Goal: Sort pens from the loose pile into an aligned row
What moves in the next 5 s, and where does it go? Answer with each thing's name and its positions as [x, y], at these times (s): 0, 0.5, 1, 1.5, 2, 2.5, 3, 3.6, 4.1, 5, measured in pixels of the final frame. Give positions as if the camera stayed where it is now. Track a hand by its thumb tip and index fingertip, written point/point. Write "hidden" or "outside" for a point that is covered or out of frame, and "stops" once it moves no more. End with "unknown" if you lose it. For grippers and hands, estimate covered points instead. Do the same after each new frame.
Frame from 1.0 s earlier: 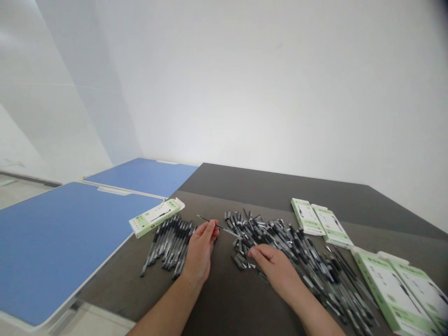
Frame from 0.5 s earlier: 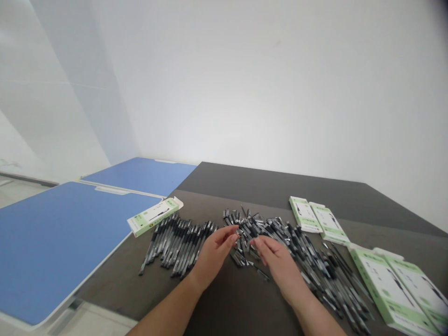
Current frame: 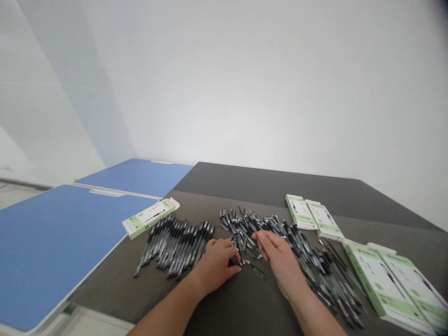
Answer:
black gel pen: [260, 242] [260, 243] [246, 242] [246, 246] [249, 248] [242, 249] [246, 257] [247, 257] [241, 249] [252, 245]
small silver pen tip: hidden hidden [224, 227] [228, 233] [232, 239] hidden hidden hidden hidden hidden
left hand: [239, 271]/[240, 264] [242, 270]/[245, 268] [224, 230]/[223, 228] [227, 234]/[226, 231] [232, 238]/[232, 237] [230, 236]/[237, 236] [230, 235]/[236, 235] [229, 236]/[236, 237] [231, 237]/[236, 239] [229, 262]/[232, 265]
right hand: [259, 233]/[252, 240] [260, 233]/[252, 240] [247, 244]/[249, 257] [244, 249]/[244, 258] [248, 248]/[243, 251] [239, 253]/[236, 256] [243, 245]/[233, 258] [242, 248]/[234, 258] [241, 250]/[236, 254] [252, 238]/[246, 246]

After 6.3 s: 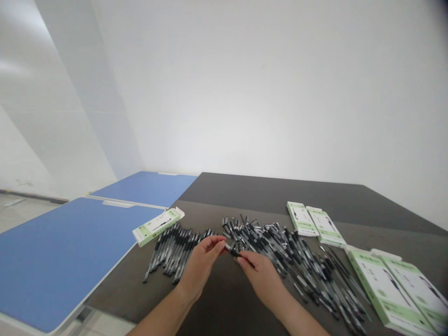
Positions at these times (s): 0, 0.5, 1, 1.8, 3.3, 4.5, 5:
black gel pen: [242, 258] [219, 266] hidden hidden hidden [216, 260] [216, 260]
clear pen cap: [228, 247] [217, 248] hidden hidden hidden [222, 246] [222, 246]
left hand: [226, 242]/[227, 239] [200, 247]/[203, 242] [214, 246]/[219, 243] [236, 257]/[242, 259] [237, 255]/[244, 256] [213, 232]/[215, 232] [216, 233]/[218, 234]
right hand: [240, 258]/[235, 267] [218, 281]/[215, 265] [260, 243]/[256, 234] [272, 256]/[273, 261] [268, 249]/[268, 255] [251, 268]/[261, 277] [251, 272]/[260, 280]

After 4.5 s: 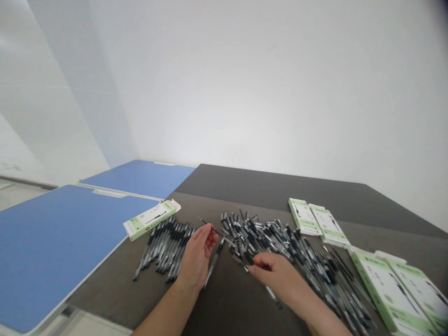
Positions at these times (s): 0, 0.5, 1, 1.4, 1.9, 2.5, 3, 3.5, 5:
black gel pen: [263, 279] [255, 274] [254, 272] [267, 258] [269, 258] [269, 258] [268, 260] [251, 275] [248, 262]
small silver pen tip: hidden hidden hidden hidden hidden hidden [240, 255] [227, 236] [236, 246]
left hand: [212, 228]/[214, 229] [215, 230]/[216, 231] [225, 235]/[227, 237] [237, 249]/[241, 246] [248, 276]/[250, 275] [248, 274]/[245, 272] [241, 255]/[242, 255] [226, 238]/[226, 234] [237, 248]/[242, 250]
right hand: [252, 269]/[262, 279] [250, 272]/[260, 282] [250, 270]/[259, 282] [261, 247]/[268, 260] [263, 245]/[271, 258] [263, 245]/[272, 259] [262, 246]/[270, 260] [246, 265]/[252, 278] [242, 262]/[241, 265]

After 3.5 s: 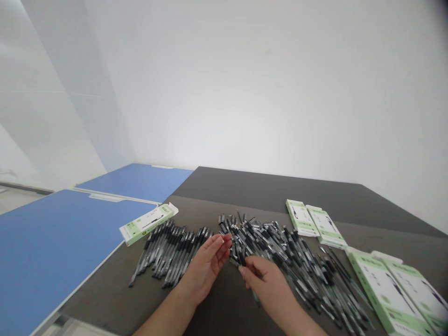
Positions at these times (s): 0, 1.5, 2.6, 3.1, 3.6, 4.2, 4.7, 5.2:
black gel pen: [249, 279] [245, 265] [258, 256] [257, 255] [251, 255] [245, 262] [247, 278] [247, 284]
clear pen cap: hidden hidden hidden hidden [221, 240] [233, 251] stops
small silver pen tip: [224, 239] [233, 250] hidden hidden hidden hidden hidden hidden
left hand: [223, 241]/[223, 238] [233, 251]/[239, 254] [238, 268]/[243, 267] [240, 270]/[243, 269] [217, 238]/[219, 233] [230, 248]/[231, 243] [225, 247]/[230, 239] [227, 251]/[232, 243]
right hand: [243, 269]/[250, 282] [239, 266]/[238, 269] [255, 247]/[252, 257] [255, 247]/[252, 257] [246, 257]/[244, 270] [243, 264]/[240, 273] [242, 266]/[237, 280] [244, 270]/[239, 286]

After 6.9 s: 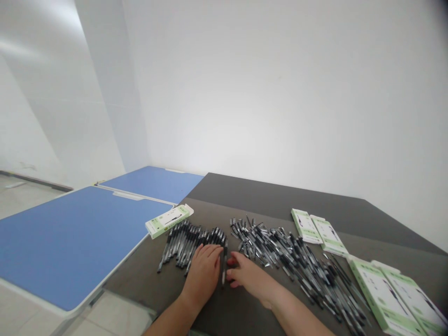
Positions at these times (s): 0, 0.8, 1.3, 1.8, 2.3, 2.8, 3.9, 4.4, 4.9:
black gel pen: hidden hidden hidden hidden hidden hidden [263, 273] [261, 264] [259, 262]
thin ink refill: hidden hidden hidden hidden hidden hidden [255, 254] [264, 257] [264, 257]
left hand: [218, 258]/[226, 251] [229, 257]/[237, 247] [246, 256]/[254, 252] [244, 256]/[252, 253] [243, 255]/[250, 251] [243, 255]/[251, 251] [226, 227]/[227, 228] [229, 229]/[229, 230] [232, 231]/[233, 232]
right hand: [228, 274]/[226, 257] [287, 252]/[283, 255] [286, 261]/[284, 264] unknown

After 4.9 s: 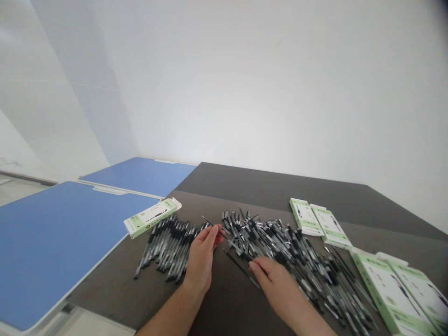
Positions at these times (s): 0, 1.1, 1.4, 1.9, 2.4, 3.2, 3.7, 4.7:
black gel pen: [252, 261] [273, 252] [271, 252] [260, 257] [260, 257] [257, 269] [254, 258] [259, 257]
left hand: [220, 229]/[222, 229] [251, 272]/[255, 271] [254, 264]/[255, 263] [239, 244]/[236, 241] [240, 246]/[238, 242] [241, 246]/[248, 247] [241, 244]/[248, 246] [240, 236]/[244, 236]
right hand: [253, 264]/[252, 276] [274, 243]/[264, 248] [272, 245]/[263, 251] [257, 259]/[253, 260] [258, 258]/[253, 258] [253, 258]/[245, 269] [250, 263]/[248, 264] [258, 250]/[252, 259]

